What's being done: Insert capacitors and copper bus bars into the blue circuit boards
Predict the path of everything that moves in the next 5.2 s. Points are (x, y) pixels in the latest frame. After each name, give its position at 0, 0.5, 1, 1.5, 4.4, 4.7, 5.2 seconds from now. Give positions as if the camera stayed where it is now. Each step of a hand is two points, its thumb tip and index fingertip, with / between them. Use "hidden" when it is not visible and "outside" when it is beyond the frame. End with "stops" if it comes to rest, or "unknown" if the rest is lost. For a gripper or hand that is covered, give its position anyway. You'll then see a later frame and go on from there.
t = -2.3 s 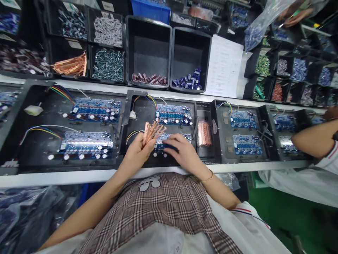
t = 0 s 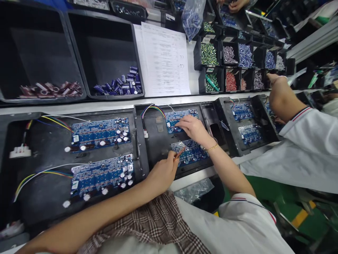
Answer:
bunch of copper bus bars: (179, 153) (135, 156) (104, 162) (103, 161) hidden hidden hidden
left hand: (177, 160)/(177, 163) (137, 164)/(139, 168) (106, 172)/(105, 174) (105, 175)/(113, 169) (133, 83)/(136, 80) (133, 86)/(134, 84) (132, 89)/(134, 87)
right hand: (180, 126)/(175, 127) (156, 129)/(152, 132) (117, 159)/(115, 153) (146, 170)/(138, 170) (136, 96)/(131, 96) (135, 96)/(130, 94) (159, 127)/(153, 126)

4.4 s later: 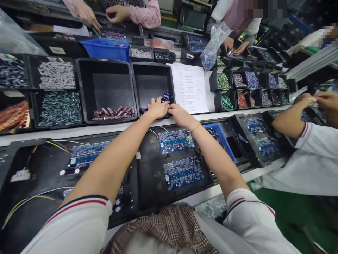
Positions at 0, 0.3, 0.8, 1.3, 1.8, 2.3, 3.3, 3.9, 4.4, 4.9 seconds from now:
handful of blue capacitors: hidden hidden hidden (152, 91) (176, 129) (181, 164) (186, 163) (187, 166) (185, 162) (186, 171)
left hand: (170, 105)/(170, 102) (169, 107)/(167, 105) (169, 109)/(167, 107) (150, 81)/(158, 83) (176, 116)/(182, 118) (184, 150)/(188, 153) (191, 152)/(189, 152) (191, 151)/(196, 156) (189, 151)/(195, 149) (190, 161)/(197, 160)
right hand: (171, 114)/(167, 114) (172, 114)/(168, 113) (194, 138)/(189, 138) (192, 140)/(187, 139) (188, 133)/(189, 127) (198, 145)/(197, 142) (194, 145)/(188, 144) (195, 139)/(193, 139) (193, 141)/(191, 138) (200, 144)/(197, 141)

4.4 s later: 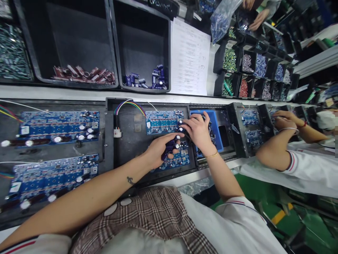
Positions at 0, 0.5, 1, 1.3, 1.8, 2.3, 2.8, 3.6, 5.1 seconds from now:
handful of blue capacitors: (171, 147) (171, 156) (167, 163) (167, 159) (177, 184) (178, 190) (178, 191) (179, 192) hidden
left hand: (177, 136)/(184, 135) (177, 147)/(185, 146) (176, 150)/(181, 149) (173, 147)/(178, 149) (184, 168)/(188, 169) (185, 171)/(189, 176) (184, 170)/(188, 180) (186, 169)/(186, 186) (113, 73)/(95, 61)
right hand: (183, 126)/(182, 122) (191, 130)/(188, 126) (189, 130)/(188, 129) (186, 129)/(187, 129) (189, 157)/(184, 155) (189, 160)/(182, 155) (189, 172)/(186, 167) (190, 180)/(184, 171) (200, 167)/(201, 161)

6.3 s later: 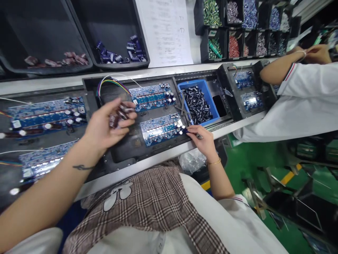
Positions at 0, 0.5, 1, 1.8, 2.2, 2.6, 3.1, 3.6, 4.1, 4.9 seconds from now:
handful of brown capacitors: (120, 114) (148, 137) (137, 134) (135, 132) (134, 132) (135, 130) (131, 131) (131, 129) (133, 131) (130, 131)
left hand: (123, 101)/(134, 105) (151, 119)/(162, 133) (142, 122)/(150, 121) (140, 118)/(142, 118) (137, 117)/(139, 116) (135, 119)/(139, 117) (133, 119)/(135, 119) (132, 116)/(134, 120) (131, 120)/(138, 117) (130, 119)/(134, 123)
right hand: (189, 134)/(187, 133) (175, 136)/(168, 126) (162, 101)/(155, 102) (161, 104)/(148, 105) (145, 113)/(138, 106) (150, 105)/(146, 104) (149, 105)/(145, 104) (140, 112)/(132, 104) (135, 107)/(132, 108) (134, 117)/(125, 112)

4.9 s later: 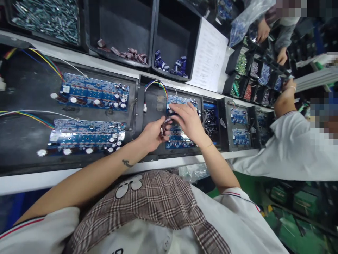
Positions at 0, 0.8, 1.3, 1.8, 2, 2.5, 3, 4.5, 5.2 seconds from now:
handful of brown capacitors: (164, 129) (179, 162) (179, 167) (171, 170) (170, 167) (172, 166) (170, 164) hidden hidden
black tray with two blue circuit boards: (172, 119) (172, 119) (172, 119) (172, 119) (172, 119) (172, 119) (172, 119) (178, 126) (139, 125)
left hand: (167, 119)/(172, 125) (184, 154)/(187, 156) (180, 158)/(186, 164) (177, 162)/(178, 167) (174, 163)/(179, 165) (173, 159)/(178, 167) (172, 158)/(177, 167) (143, 131)/(145, 115) (19, 130)/(16, 102)
right hand: (174, 119)/(168, 113) (191, 149)/(185, 145) (182, 148)/(181, 145) (179, 147)/(181, 144) (179, 147)/(180, 145) (180, 147)/(180, 145) (178, 149)/(178, 144) (207, 134)/(210, 127) (180, 142)/(185, 123)

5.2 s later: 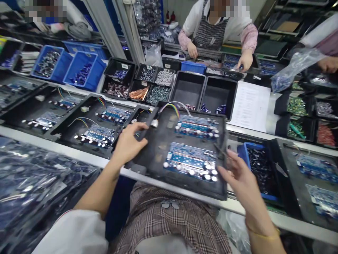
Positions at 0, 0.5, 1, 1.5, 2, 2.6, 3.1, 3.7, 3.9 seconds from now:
handful of brown capacitors: hidden hidden hidden hidden (187, 94) (205, 134) (215, 167) (217, 163) (217, 164)
black tray with two blue circuit boards: (187, 148) (150, 137) (154, 134) stops
black tray with two blue circuit boards: (317, 183) (317, 183) (283, 175) (232, 156) (215, 156) (215, 153) stops
left hand: (145, 140)/(148, 130) (116, 129)/(116, 122) (171, 95)/(170, 93) unknown
right hand: (220, 168)/(225, 153) (176, 156)/(180, 145) (245, 173)/(261, 171) (196, 171)/(201, 164) (186, 166)/(189, 161) (216, 130)/(213, 125) (236, 147)/(230, 146) stops

